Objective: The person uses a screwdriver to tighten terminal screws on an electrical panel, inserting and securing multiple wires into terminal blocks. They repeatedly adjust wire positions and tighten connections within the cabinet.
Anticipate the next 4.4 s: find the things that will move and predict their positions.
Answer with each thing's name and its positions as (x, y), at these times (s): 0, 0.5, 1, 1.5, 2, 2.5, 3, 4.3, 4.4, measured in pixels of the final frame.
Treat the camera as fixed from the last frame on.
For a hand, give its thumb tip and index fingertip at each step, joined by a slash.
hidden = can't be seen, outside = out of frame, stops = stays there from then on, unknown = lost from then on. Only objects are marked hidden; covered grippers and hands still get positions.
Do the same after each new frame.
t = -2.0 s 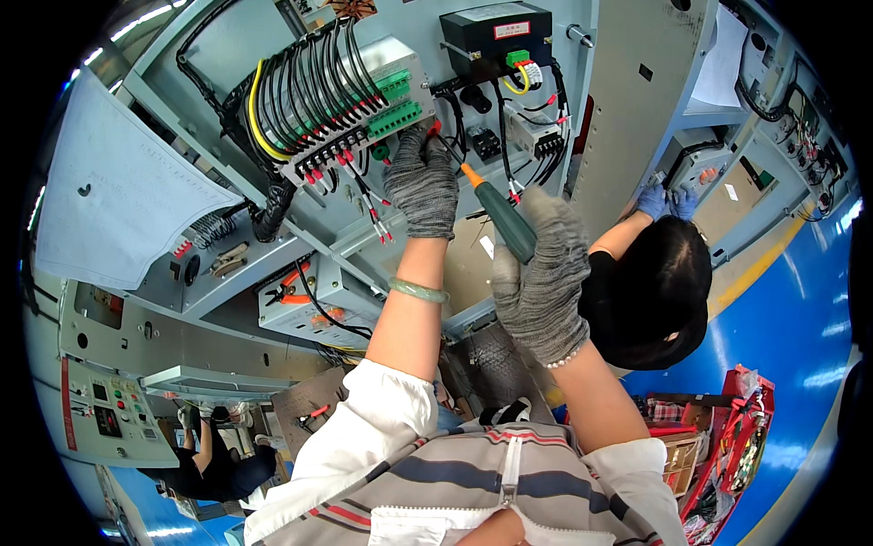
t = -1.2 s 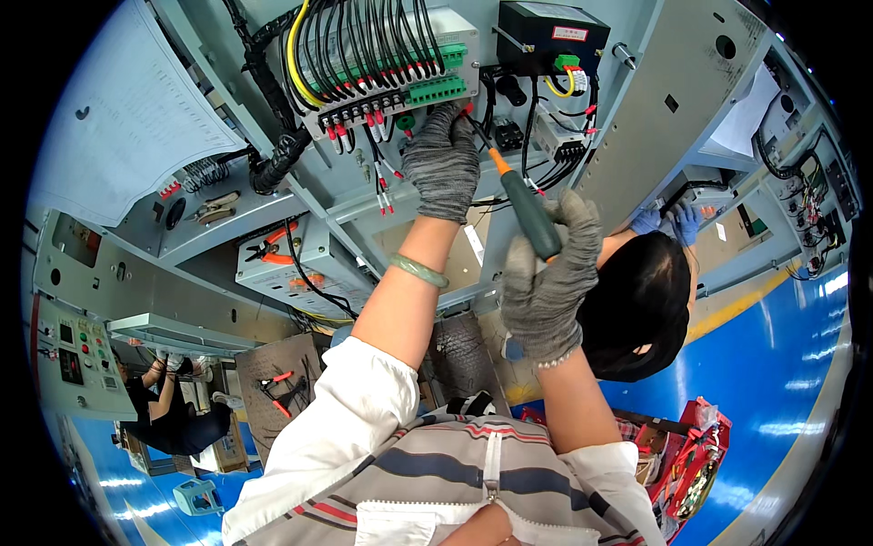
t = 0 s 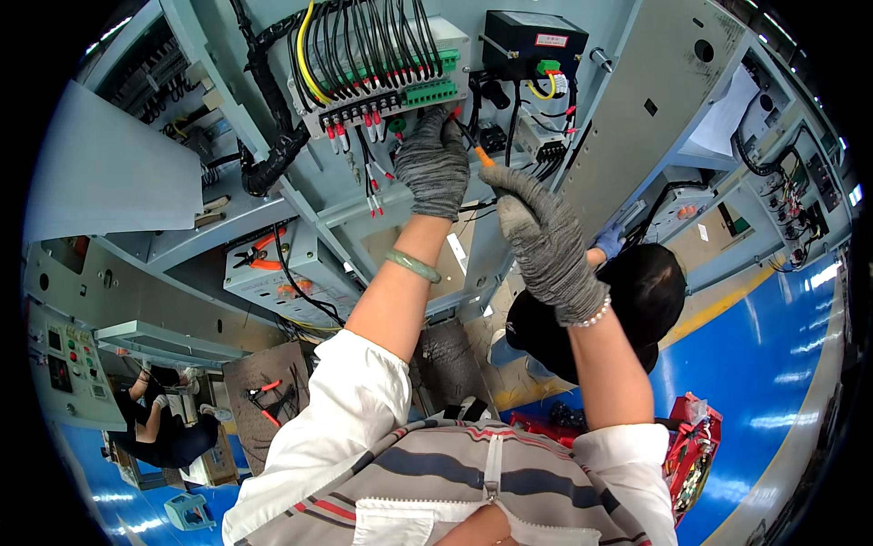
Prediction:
green and orange screwdriver: (488, 164) (496, 179) (503, 190) (517, 153) (498, 165) (504, 141) (502, 144) (642, 166) (642, 165)
black wire with white label and red terminal: (562, 115) (562, 115) (562, 115) (562, 115) (562, 115) (562, 115) (562, 115) (580, 160) (581, 161)
left hand: (451, 120)/(448, 105) (449, 123)/(445, 106) (448, 128)/(444, 109) (454, 156)/(440, 138) (457, 156)/(446, 139) (457, 166)/(447, 151) (459, 161)/(449, 150) (543, 177)/(540, 157) (543, 175)/(540, 153)
right hand: (503, 204)/(490, 176) (522, 191)/(502, 171) (530, 211)/(512, 186) (502, 170)/(508, 152) (492, 173)/(493, 141) (473, 153)/(481, 153) (478, 157)/(491, 145) (611, 163)/(602, 157) (609, 161)/(602, 155)

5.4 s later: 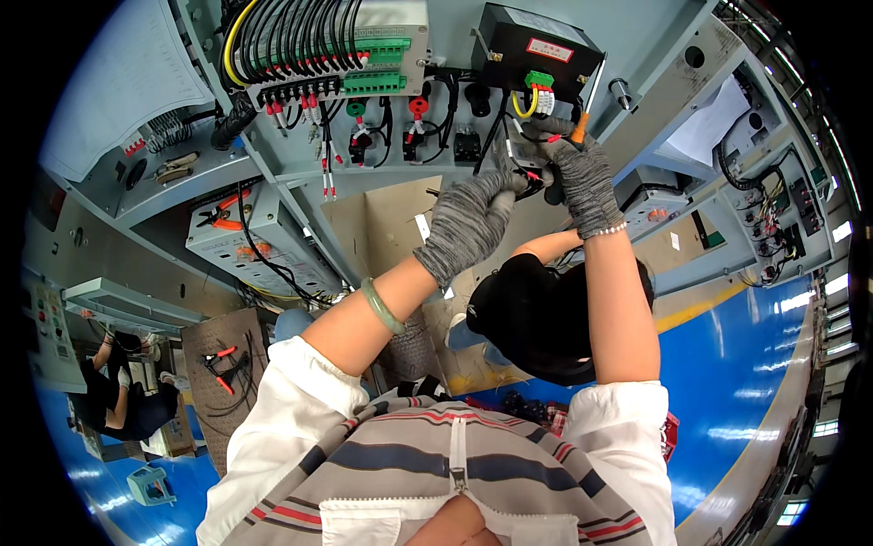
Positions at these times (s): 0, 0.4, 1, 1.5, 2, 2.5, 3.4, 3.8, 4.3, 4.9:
green and orange screwdriver: (580, 131) (599, 137) (598, 151) (576, 129) (549, 122) stops
black wire with white label and red terminal: (543, 139) (539, 141) (541, 141) (501, 134) (500, 112) (488, 112) (494, 114) (465, 148) (465, 113) (475, 112)
left hand: (507, 193)/(516, 186) (521, 160)/(512, 143) (509, 161)/(506, 138) (501, 141)/(498, 130) (503, 122)/(499, 106) (481, 141)/(480, 133) (497, 119)/(477, 120) (483, 132)/(477, 149) (464, 127)/(455, 118) (467, 128)/(466, 120)
right hand: (542, 139)/(535, 130) (566, 135)/(559, 126) (572, 130)/(555, 131) (546, 119)/(540, 116) (498, 114)/(498, 128) (491, 108)/(492, 120) (492, 115)/(498, 118) stops

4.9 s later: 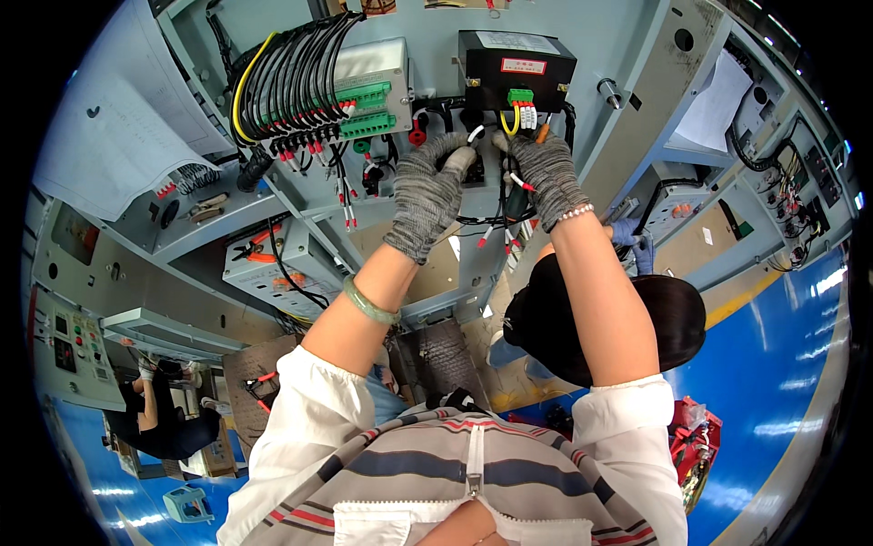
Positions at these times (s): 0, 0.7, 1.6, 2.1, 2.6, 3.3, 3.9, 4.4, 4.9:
black wire with white label and red terminal: (475, 132) (481, 133) (482, 139) (494, 133) (475, 119) (477, 122) (484, 129) stops
black wire with white label and red terminal: (517, 180) (517, 180) (517, 180) (517, 180) (517, 180) (517, 180) (517, 180) (512, 187) (485, 183)
left hand: (467, 150)/(466, 142) (473, 131)/(474, 141) (464, 138)/(467, 159) (488, 146)/(481, 151) (478, 128)/(465, 119) (476, 136)/(460, 118) (536, 214)/(516, 176) (494, 198)/(514, 176) (473, 193)/(478, 183)

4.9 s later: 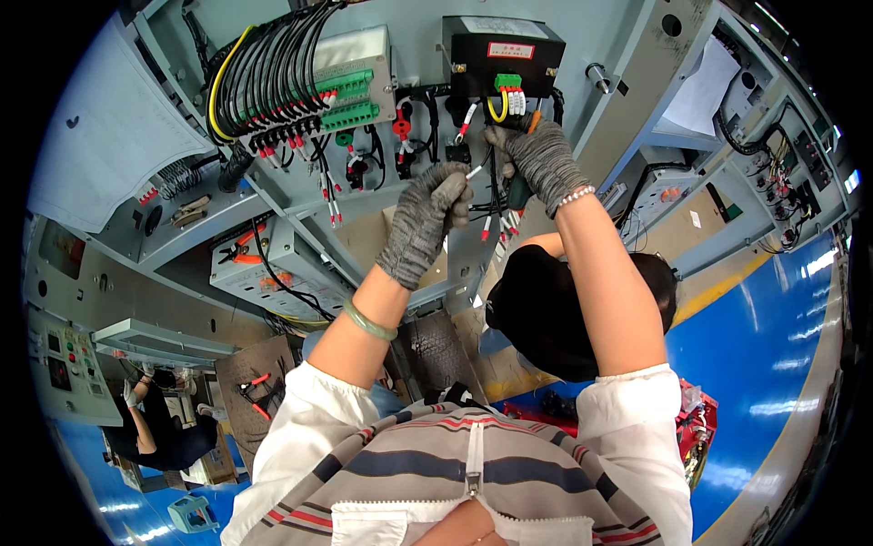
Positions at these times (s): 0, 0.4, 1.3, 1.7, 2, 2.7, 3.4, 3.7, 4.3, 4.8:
green and orange screwdriver: (533, 124) (532, 127) (532, 126) (533, 127) (533, 128) (490, 269) (505, 191) (497, 200) (498, 202) (525, 199)
left hand: (461, 182)/(466, 172) (440, 177)/(449, 167) (462, 140)/(471, 154) (464, 141)/(469, 142) (469, 144)/(469, 146) (455, 187)/(458, 184) (423, 159)/(425, 174) (429, 158)/(431, 160) (439, 168)/(439, 163) (441, 170)/(443, 170)
right hand: (482, 127)/(489, 140) (486, 131)/(489, 143) (487, 128)/(490, 140) (487, 131)/(488, 140) (496, 124)/(493, 134) (511, 305)/(500, 269) (512, 220)/(521, 196) (498, 226)/(523, 193) (492, 232)/(514, 196) (538, 242)/(564, 220)

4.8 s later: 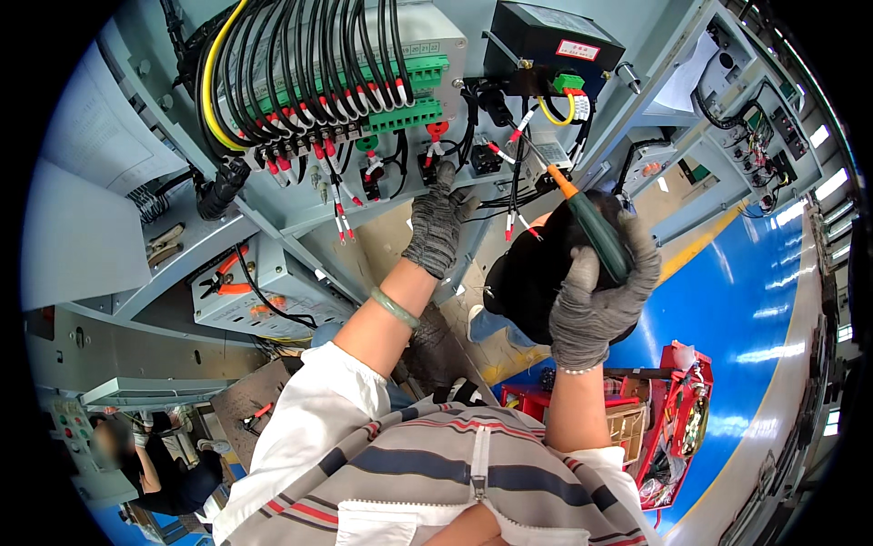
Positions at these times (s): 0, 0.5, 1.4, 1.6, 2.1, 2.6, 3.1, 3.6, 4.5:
green and orange screwdriver: (578, 205) (577, 207) (573, 213) (574, 214) (574, 218) (558, 221) (558, 223) (554, 229) (545, 232)
right hand: (597, 249)/(618, 225) (601, 253)/(617, 229) (595, 251)/(624, 226) (588, 254)/(609, 229) (582, 250)/(600, 234) (609, 247)/(560, 223) (568, 255)/(599, 237) (590, 254)/(555, 242) (541, 265)/(556, 226)

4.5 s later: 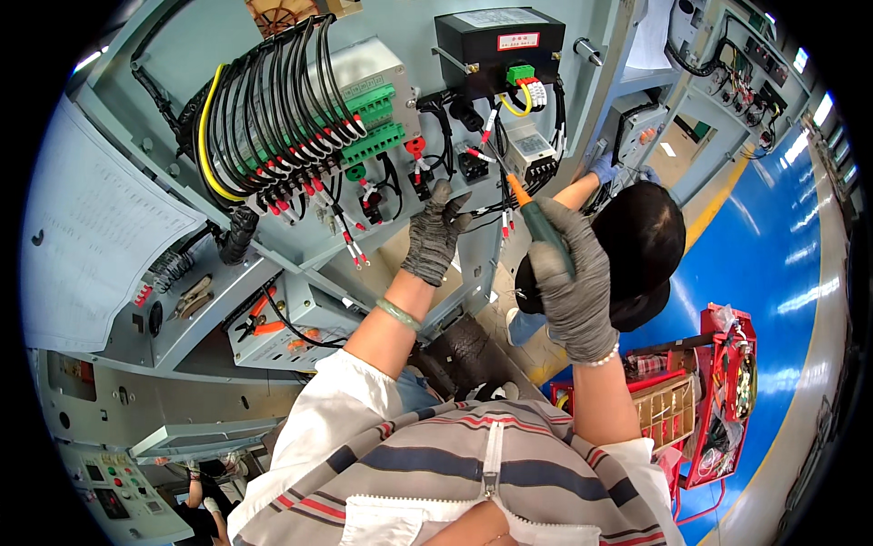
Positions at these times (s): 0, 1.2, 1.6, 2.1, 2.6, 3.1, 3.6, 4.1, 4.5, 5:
left hand: (445, 187)/(444, 182) (465, 275)/(465, 258) (470, 301)/(455, 280) (524, 242)/(487, 223) (522, 241)/(498, 213) (512, 241)/(478, 217) (507, 212)/(496, 195) (509, 224)/(486, 206) (510, 214)/(485, 200) (508, 221)/(498, 203)
right hand: (535, 248)/(543, 208) (715, 195)/(698, 195) (590, 102)/(584, 99) (564, 92)/(559, 89) (571, 93)/(564, 90) (569, 92)/(561, 90) (563, 88)/(555, 86) (555, 86)/(547, 86) (555, 85)/(546, 86) (565, 81)/(554, 84)

